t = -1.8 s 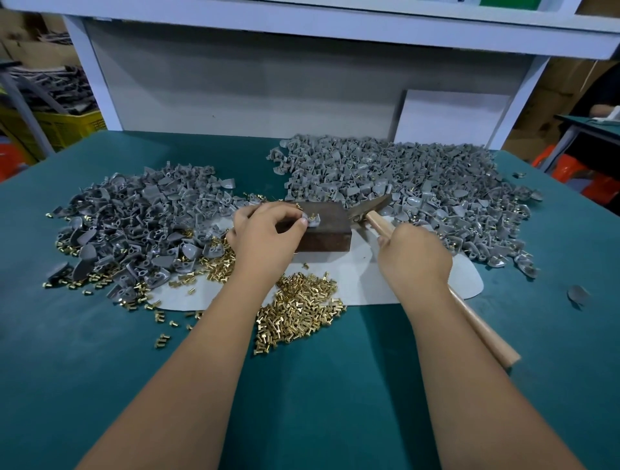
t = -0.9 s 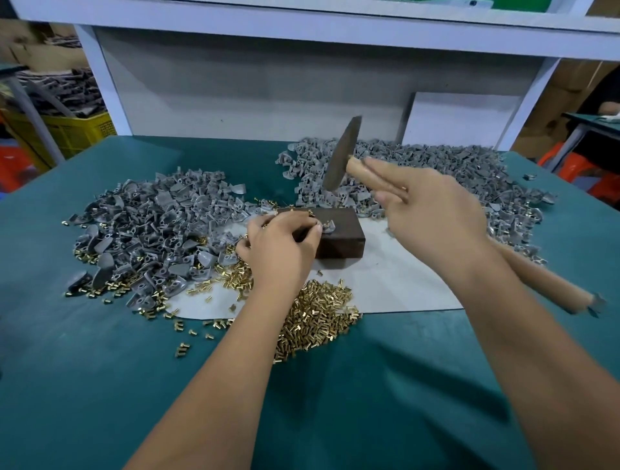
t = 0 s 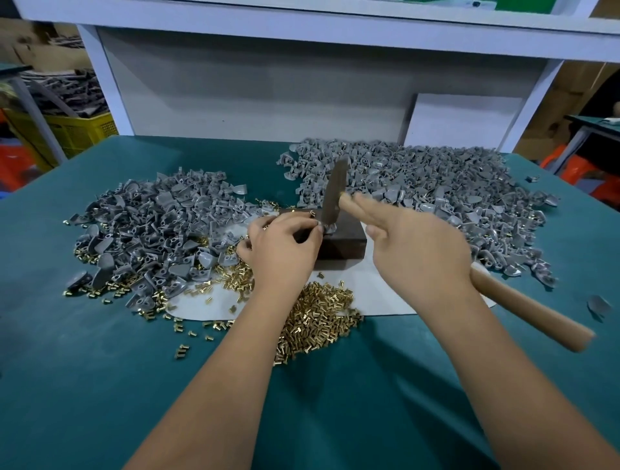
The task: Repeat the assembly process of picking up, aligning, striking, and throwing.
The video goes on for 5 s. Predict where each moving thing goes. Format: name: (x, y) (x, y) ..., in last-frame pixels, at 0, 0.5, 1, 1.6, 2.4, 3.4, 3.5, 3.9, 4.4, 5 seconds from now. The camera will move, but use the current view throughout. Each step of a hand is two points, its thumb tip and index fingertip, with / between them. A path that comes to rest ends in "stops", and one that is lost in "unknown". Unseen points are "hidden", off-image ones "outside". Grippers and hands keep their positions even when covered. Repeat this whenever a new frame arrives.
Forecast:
wooden-handled hammer: (345, 202) (346, 206) (401, 204) (414, 256) stops
small gray plastic clip: hidden hidden hidden hidden hidden hidden hidden (259, 209) (265, 209) (289, 210)
left hand: (319, 221)/(320, 221) (322, 221)/(321, 221) (315, 219)/(320, 224) (317, 221)/(323, 225) (306, 219)/(321, 223) (226, 246)/(241, 216) (226, 246)/(241, 215) (264, 218)/(260, 191) (276, 215)/(266, 196) (296, 214)/(289, 194)
right hand: (372, 217)/(358, 179) (374, 224)/(355, 183) (411, 216)/(406, 215) (364, 217)/(363, 202) (381, 213)/(409, 181) (245, 302)/(253, 281) (252, 292)/(259, 287) (250, 292)/(250, 286) (275, 279)/(274, 277) (339, 225)/(334, 211)

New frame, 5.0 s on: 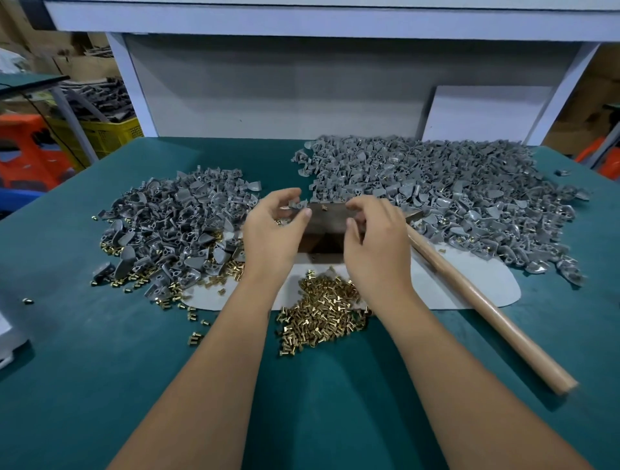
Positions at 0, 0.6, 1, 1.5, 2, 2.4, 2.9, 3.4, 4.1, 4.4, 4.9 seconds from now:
small gray plastic clip: (299, 204) (304, 222) (322, 221) (319, 230) (322, 230) (329, 231) (334, 233) (332, 231) (333, 232) (331, 231) (329, 228)
left hand: (307, 209)/(300, 188) (318, 218)/(311, 202) (321, 216)/(324, 202) (284, 211)/(295, 203) (306, 224)/(320, 218) (322, 228)/(331, 224) (322, 232)/(330, 229) (326, 234)/(332, 230) stops
right hand: (349, 219)/(345, 205) (363, 218)/(360, 209) (358, 220)/(348, 212) (346, 224)/(345, 230) (354, 230)/(346, 232) (365, 212)/(358, 202) (354, 219)/(346, 215) (337, 225)/(332, 225) stops

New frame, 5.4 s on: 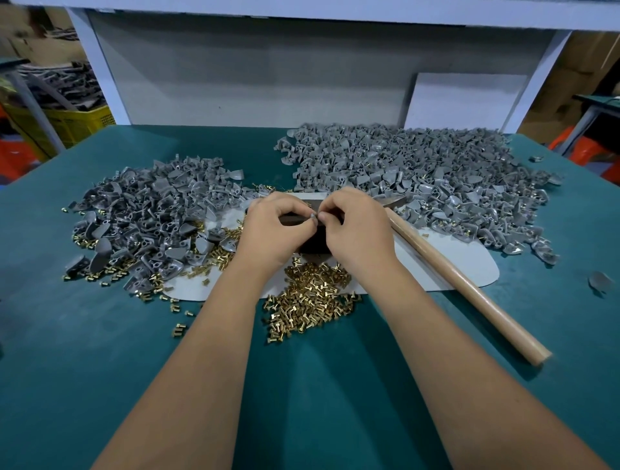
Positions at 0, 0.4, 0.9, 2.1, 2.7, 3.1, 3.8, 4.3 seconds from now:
wooden-handled hammer: (410, 235) (410, 235) (410, 235) (410, 235) (410, 235) (410, 235) (395, 222) (387, 157)
left hand: (312, 221)/(318, 217) (314, 220)/(319, 218) (315, 222)/(320, 218) (309, 207)/(312, 205) (311, 208)/(313, 206) (311, 208)/(313, 206) stops
right hand: (320, 211)/(319, 217) (321, 209)/(323, 213) (325, 209)/(324, 218) (318, 221)/(321, 188) (320, 205)/(316, 206) (322, 205)/(318, 208) (410, 235)/(417, 230) (404, 186)/(395, 141)

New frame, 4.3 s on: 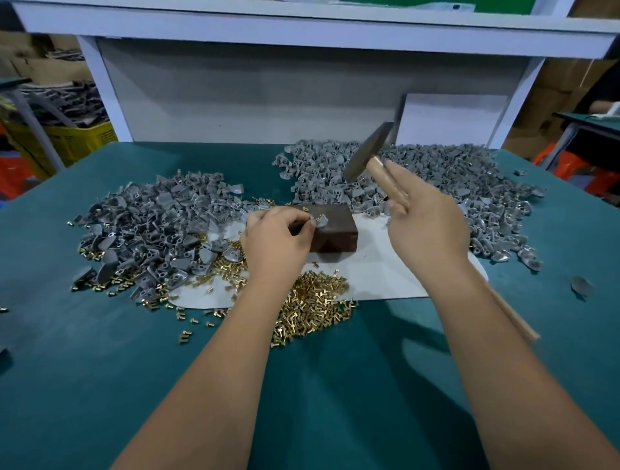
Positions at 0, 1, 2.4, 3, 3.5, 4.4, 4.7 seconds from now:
wooden-handled hammer: (380, 172) (343, 183) (335, 184) (331, 200) (330, 193) (384, 215) (378, 222)
right hand: (396, 198)/(387, 158) (372, 205)/(352, 163) (370, 209)/(341, 158) (364, 227)/(333, 177) (362, 221)/(334, 171) (402, 234)/(396, 222) (388, 230)/(393, 226)

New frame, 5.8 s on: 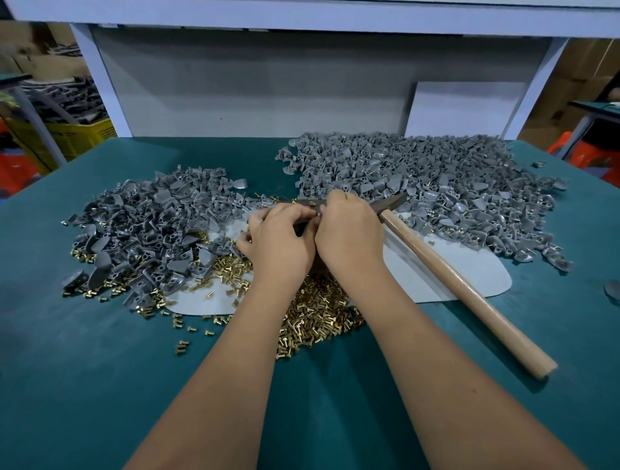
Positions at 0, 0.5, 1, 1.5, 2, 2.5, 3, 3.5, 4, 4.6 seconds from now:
wooden-handled hammer: (412, 240) (412, 240) (396, 210) (355, 179) (343, 193) (338, 158) (327, 197) (344, 172) (342, 175) (393, 213)
right hand: (327, 204)/(330, 199) (359, 207)/(354, 207) (408, 228)/(420, 222) (375, 190)/(356, 152) (362, 201)/(335, 165) (381, 207)/(349, 151) (368, 225)/(329, 177) (368, 189)/(352, 147) (366, 185)/(346, 151) (408, 216)/(416, 215)

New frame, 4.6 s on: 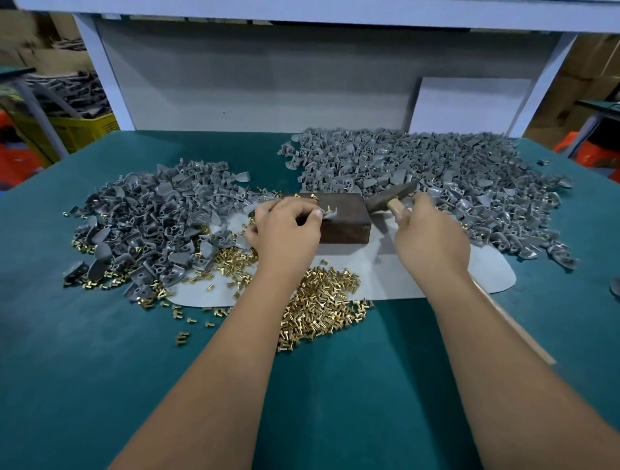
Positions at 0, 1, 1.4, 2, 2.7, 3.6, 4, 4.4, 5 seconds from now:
wooden-handled hammer: (396, 207) (417, 232) stops
small gray plastic clip: hidden hidden hidden hidden hidden hidden (274, 223) (294, 199) (307, 213)
left hand: (315, 207)/(324, 213) (315, 202)/(325, 199) (245, 213)/(254, 179) (231, 211)/(246, 192) (231, 194)/(257, 178) (278, 238)/(286, 233) (274, 229)/(280, 230) (296, 195)/(298, 186) (268, 191)/(276, 182)
right hand: (411, 212)/(419, 211) (402, 175)/(438, 158) (338, 203)/(345, 174) (274, 245)/(264, 241) (295, 247)/(284, 244) (337, 212)/(320, 204) (345, 212)/(324, 187) (342, 210)/(321, 179) (342, 212)/(318, 185)

